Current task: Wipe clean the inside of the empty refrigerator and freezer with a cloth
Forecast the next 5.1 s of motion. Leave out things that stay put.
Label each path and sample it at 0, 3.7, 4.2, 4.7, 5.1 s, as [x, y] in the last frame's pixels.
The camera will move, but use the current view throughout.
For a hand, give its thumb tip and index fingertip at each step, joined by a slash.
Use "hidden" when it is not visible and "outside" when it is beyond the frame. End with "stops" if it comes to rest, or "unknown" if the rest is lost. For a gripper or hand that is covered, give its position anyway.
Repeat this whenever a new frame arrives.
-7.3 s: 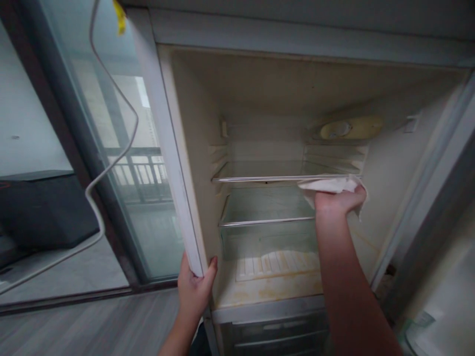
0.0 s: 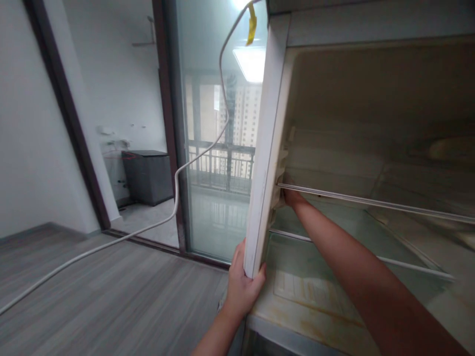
white cloth: hidden [384, 207] [391, 222] [409, 229] [431, 237]

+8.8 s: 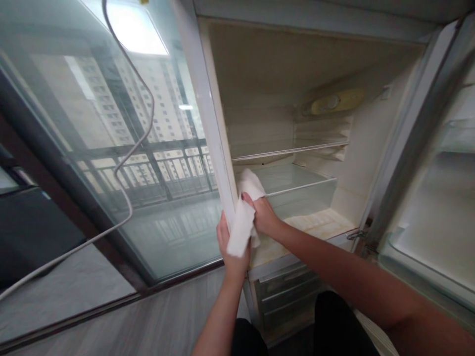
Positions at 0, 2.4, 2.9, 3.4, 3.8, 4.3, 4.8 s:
white cloth: [246, 208] hidden [293, 189] [246, 198] [244, 204] [248, 209] [277, 213]

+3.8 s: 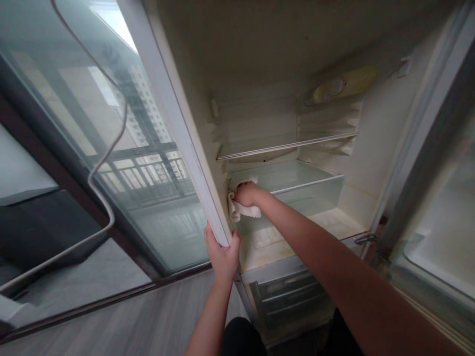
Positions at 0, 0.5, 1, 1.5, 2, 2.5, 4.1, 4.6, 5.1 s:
white cloth: [240, 205] [242, 210] [274, 214] [300, 218] [324, 196] [354, 169] hidden hidden [248, 159]
clear plastic crisper drawer: [294, 197] [294, 197] [294, 197] [294, 197] [294, 197] [294, 197] hidden [304, 233] [304, 233]
left hand: [235, 231]/[217, 218] [228, 234]/[216, 217] [223, 237]/[217, 217] stops
right hand: [231, 196]/[237, 195] [232, 209]/[229, 206] unknown

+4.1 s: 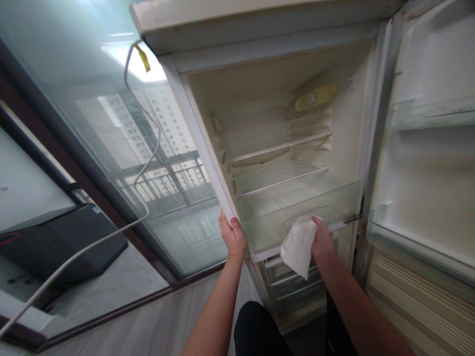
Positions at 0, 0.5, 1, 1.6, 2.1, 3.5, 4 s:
white cloth: hidden hidden [245, 158] [255, 213] [248, 199] [286, 198] [293, 183]

